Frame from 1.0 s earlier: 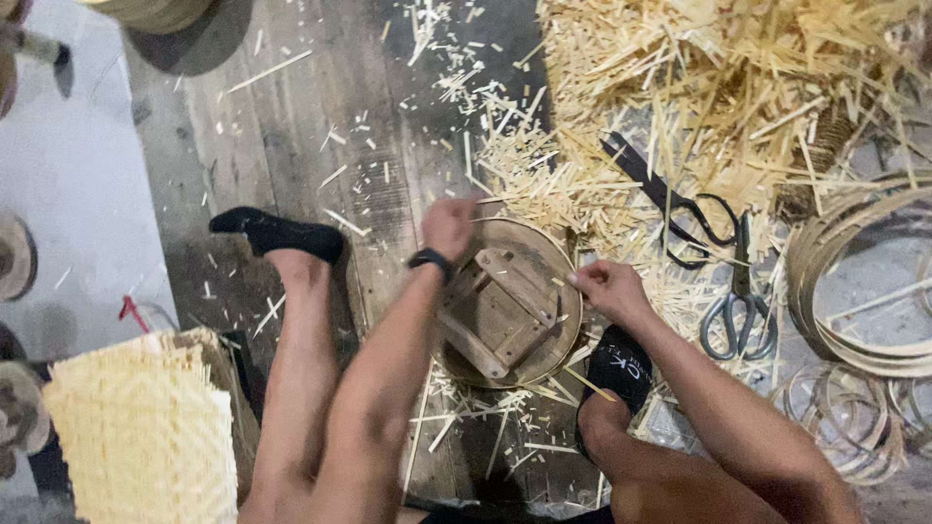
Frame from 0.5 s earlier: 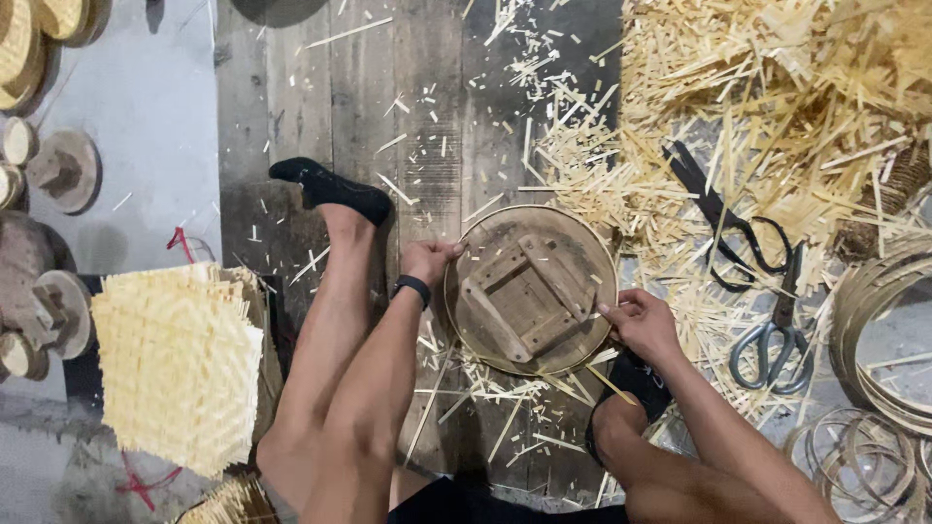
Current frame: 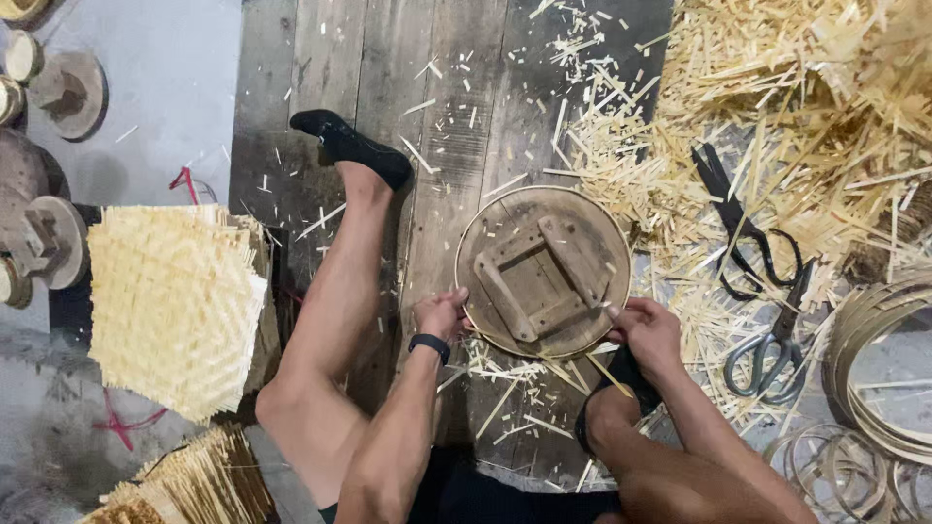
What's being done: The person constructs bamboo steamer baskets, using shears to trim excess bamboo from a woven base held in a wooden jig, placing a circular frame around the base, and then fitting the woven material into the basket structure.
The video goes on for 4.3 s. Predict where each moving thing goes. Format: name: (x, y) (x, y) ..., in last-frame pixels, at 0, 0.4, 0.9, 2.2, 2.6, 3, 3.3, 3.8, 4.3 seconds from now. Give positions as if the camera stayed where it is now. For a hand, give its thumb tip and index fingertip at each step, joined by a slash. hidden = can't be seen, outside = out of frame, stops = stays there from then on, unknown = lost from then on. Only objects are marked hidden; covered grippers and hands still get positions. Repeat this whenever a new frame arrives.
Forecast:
round woven bamboo basket: (542, 272) (538, 253) (534, 256) outside stops
round wooden jig: (540, 274) (536, 256) (536, 258) (663, 293) (589, 246) (573, 233) (551, 218) hidden hidden
square woven bamboo sheet: (175, 310) (175, 310) (175, 310) (175, 310) (175, 310) (108, 363) (35, 298) (548, 238) (551, 226)
left hand: (463, 291)/(462, 295) (501, 329)/(497, 330) (482, 298)/(478, 300) (552, 179)/(553, 155) (303, 273)/(260, 252) (193, 360)/(194, 353) (234, 320)/(212, 297) (504, 275)/(467, 239) (475, 244)/(460, 237)
right hand: (613, 310)/(618, 307) (611, 298)/(612, 304) (577, 285)/(588, 268) (722, 314)/(690, 280) (662, 257)/(636, 237) (630, 290)/(611, 263) (593, 299)/(602, 325) (643, 272)/(654, 267) (552, 283)/(551, 235)

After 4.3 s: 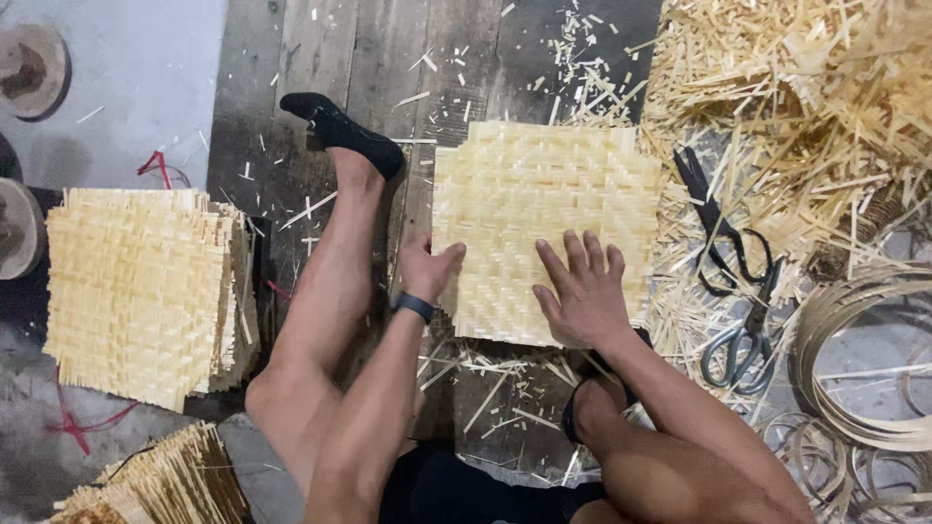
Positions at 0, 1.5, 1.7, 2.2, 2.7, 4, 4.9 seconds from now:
square woven bamboo sheet: (545, 233) (542, 239) (533, 242) (550, 266) (550, 266) (550, 266) (540, 260)
thin bamboo hoop: hidden hidden hidden (869, 374) (771, 226) (912, 387) (912, 387)
left hand: (463, 244)/(448, 236) (445, 259)/(430, 263) (445, 259)/(426, 254) (420, 255)/(371, 234) (567, 244)/(584, 235) (702, 364)/(675, 311) (459, 263)/(447, 256)
right hand: (538, 288)/(542, 241) (532, 294)/(539, 247) (600, 287)/(617, 256) (836, 389)/(838, 391) (847, 477)/(833, 459) outside (535, 317)/(535, 271)

